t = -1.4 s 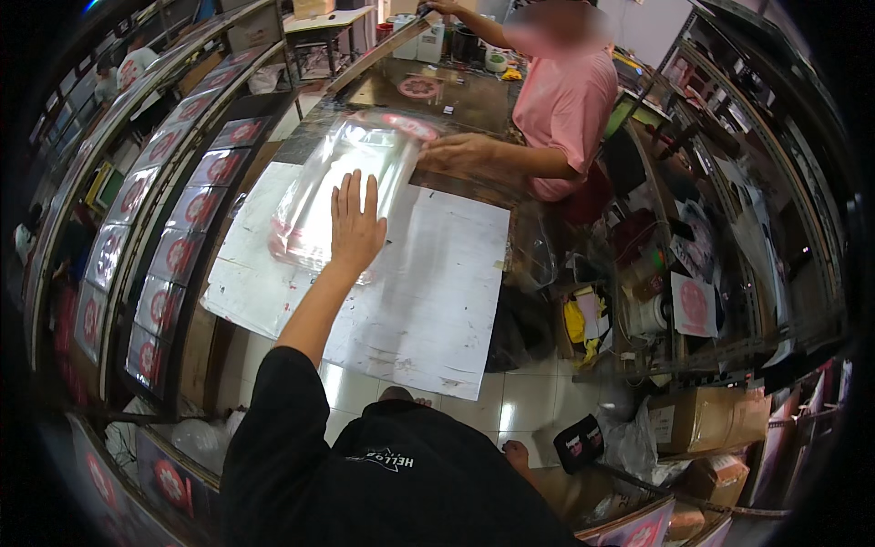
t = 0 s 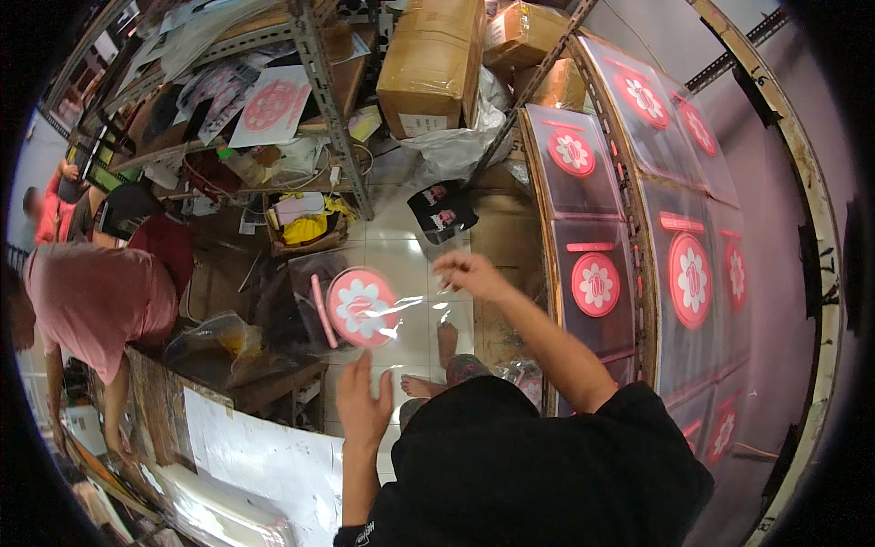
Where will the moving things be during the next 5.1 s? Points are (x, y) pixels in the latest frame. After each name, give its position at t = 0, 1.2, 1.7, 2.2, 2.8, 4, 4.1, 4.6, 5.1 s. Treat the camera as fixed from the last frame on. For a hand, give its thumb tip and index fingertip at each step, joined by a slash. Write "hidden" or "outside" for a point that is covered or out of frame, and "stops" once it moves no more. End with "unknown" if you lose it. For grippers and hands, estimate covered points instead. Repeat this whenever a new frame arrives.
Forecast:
clear plastic bag with pink flower logo: (362, 305) (571, 150) (573, 154) stops
left hand: (387, 374)/(367, 353) (320, 424)/(308, 426) (319, 423)/(309, 427) (320, 424)/(310, 426) (320, 420)/(308, 423) (342, 530)/(332, 521) (342, 533)/(331, 525) (231, 542)/outside (253, 513)/(240, 506)
right hand: (443, 275)/(434, 267) (592, 214)/(602, 215) (592, 215)/(605, 215) (594, 214)/(608, 213) (562, 214)/(570, 202) (448, 410)/(448, 403) (445, 410)/(445, 402) (453, 422)/(452, 416) (432, 449)/(429, 438)

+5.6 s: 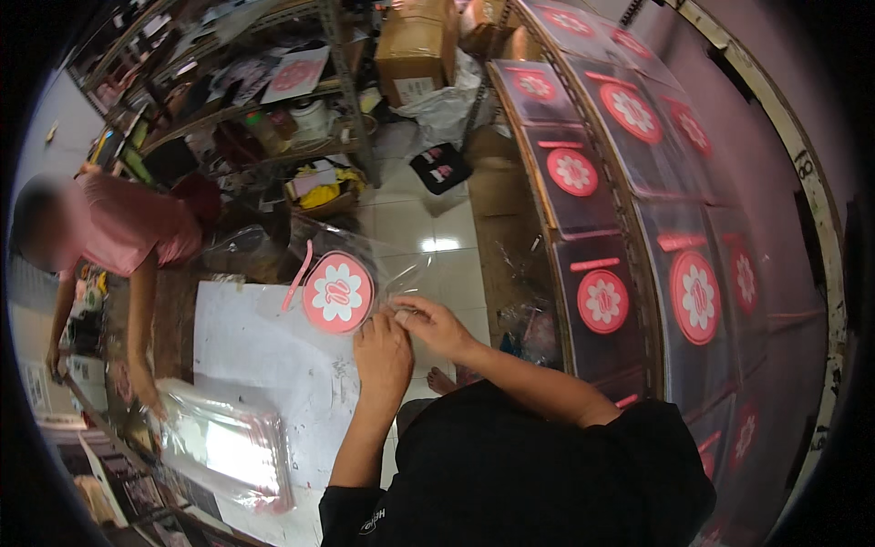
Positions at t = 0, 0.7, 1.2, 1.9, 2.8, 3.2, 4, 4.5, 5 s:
clear plastic bag with pink flower logo: (340, 291) (517, 185) (642, 181) (642, 182) (619, 169) (619, 169) hidden hidden hidden
left hand: (402, 328)/(387, 306) (345, 366)/(319, 348) (350, 352)/(318, 344) (343, 357)/(308, 349) (346, 358)/(314, 345) (353, 368)/(328, 350) (309, 460)/(296, 451) (324, 449)/(312, 437) (243, 456)/(222, 454)
right hand: (400, 318)/(394, 301) (589, 181)/(588, 163) (674, 231)/(681, 219) (675, 226)/(690, 221) (637, 214)/(644, 207) (492, 267)/(487, 260) (416, 346)/(410, 338) (418, 368)/(413, 362) (423, 367)/(419, 360)

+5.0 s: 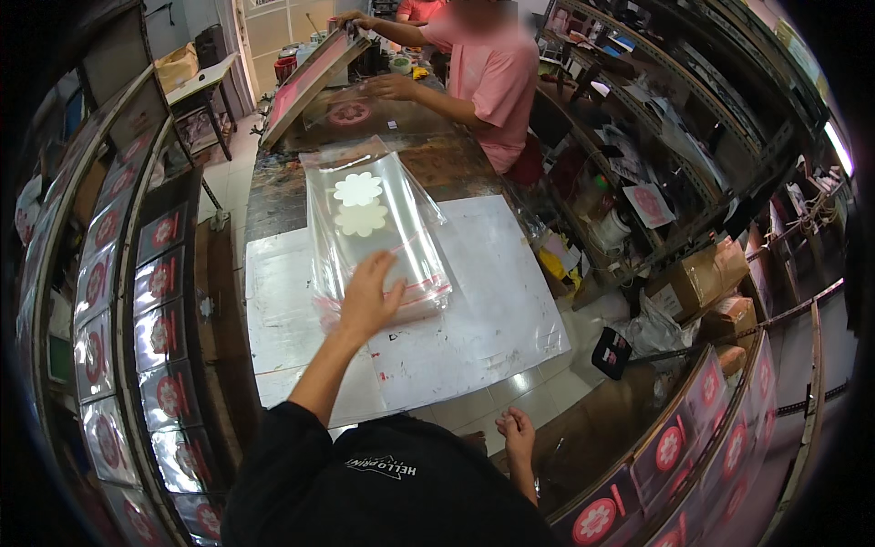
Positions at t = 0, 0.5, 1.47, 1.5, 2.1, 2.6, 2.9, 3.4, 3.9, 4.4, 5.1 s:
clear plastic bag with pink flower logo: (351, 109) (375, 158) (581, 367) (584, 370) (626, 409) (659, 406) (657, 450) (656, 450) (658, 451) (658, 451) (673, 444)
left hand: (399, 282)/(391, 257) (380, 205)/(378, 175) (530, 447)/(547, 426) (532, 451)/(549, 429) (502, 359)/(512, 336) (497, 357)/(503, 334) (495, 357)/(499, 333) unknown
right hand: (508, 416)/(508, 410) (506, 426)/(506, 419) (546, 441)/(554, 430) (552, 444)/(559, 435) (626, 435)/(630, 429) (652, 464)/(661, 460) (620, 498)/(623, 501) (626, 491)/(626, 496) (630, 492)/(629, 498) (632, 493)/(631, 499) (621, 460)/(632, 463)

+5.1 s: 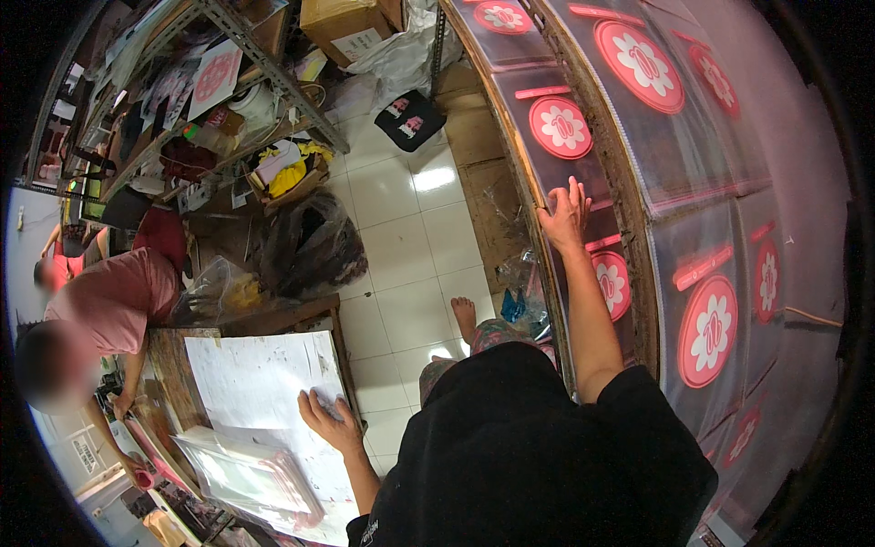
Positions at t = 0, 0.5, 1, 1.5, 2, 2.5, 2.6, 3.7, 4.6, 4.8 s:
right hand: (543, 209)/(555, 194) (546, 208)/(556, 198) (544, 205)/(556, 195) (584, 198)/(590, 204) (581, 197)/(589, 204) (554, 190)/(563, 180) (533, 182)/(539, 169) (528, 259)/(539, 237) (517, 248)/(537, 239) (492, 247)/(511, 234)

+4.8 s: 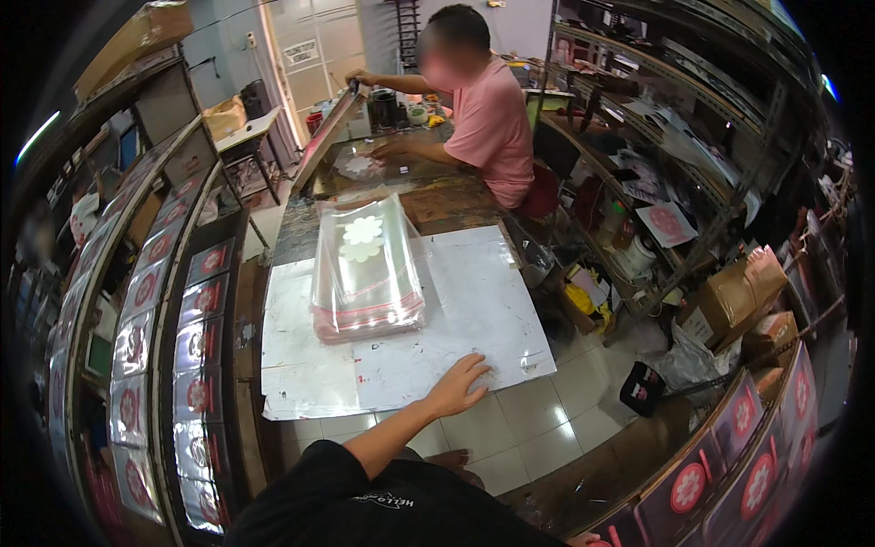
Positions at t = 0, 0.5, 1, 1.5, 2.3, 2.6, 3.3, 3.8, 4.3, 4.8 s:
clear plastic bag with pink flower logo: (358, 165) (358, 165) (358, 165) (358, 165) (358, 165) (358, 165) (358, 165) (358, 165) (358, 165) (376, 214)
left hand: (484, 390)/(487, 368) (397, 423)/(385, 394) (398, 427)/(383, 393) stops
right hand: (594, 477)/(604, 488) (591, 464)/(603, 473) (595, 469)/(603, 479) (599, 510)/(603, 520) (597, 522)/(601, 532) (598, 515)/(603, 524) (598, 511)/(603, 519) (601, 506)/(607, 514) (605, 510)/(611, 518) (598, 517)/(607, 521)

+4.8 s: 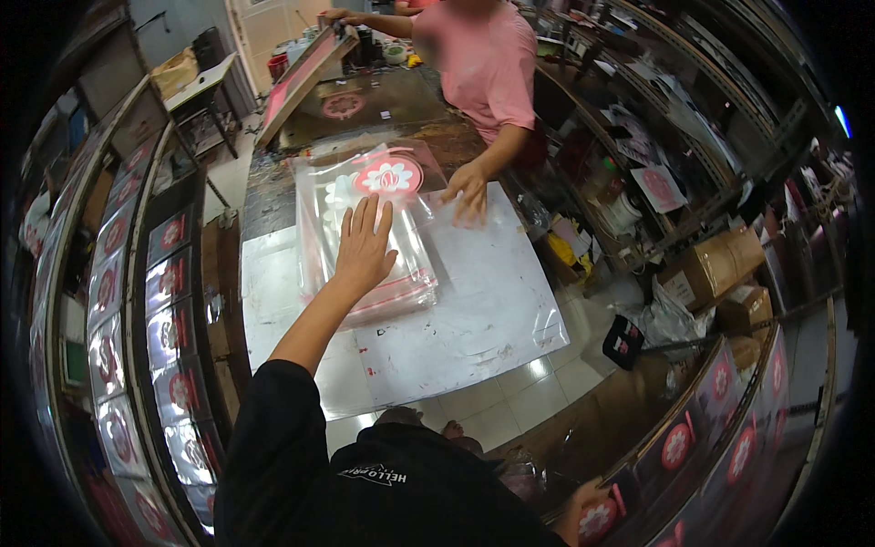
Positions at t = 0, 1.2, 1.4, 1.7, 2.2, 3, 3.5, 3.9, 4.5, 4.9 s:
clear plastic bag with pink flower logo: (387, 179) (544, 436) (573, 460) (593, 512) outside outside outside outside hidden hidden
left hand: (391, 250)/(389, 208) (474, 451)/(496, 440) (447, 380)/(461, 363) (454, 379)/(461, 345) (461, 381)/(465, 345) (462, 380)/(466, 343) (445, 368)/(450, 334) (436, 374)/(453, 350) (462, 387)/(469, 365) (393, 390)/(400, 372)
right hand: (597, 474)/(604, 478) (556, 472)/(561, 464) (588, 505)/(595, 498) outside outside outside outside (573, 546)/(579, 544) (479, 450)/(480, 443) (448, 450)/(455, 443)

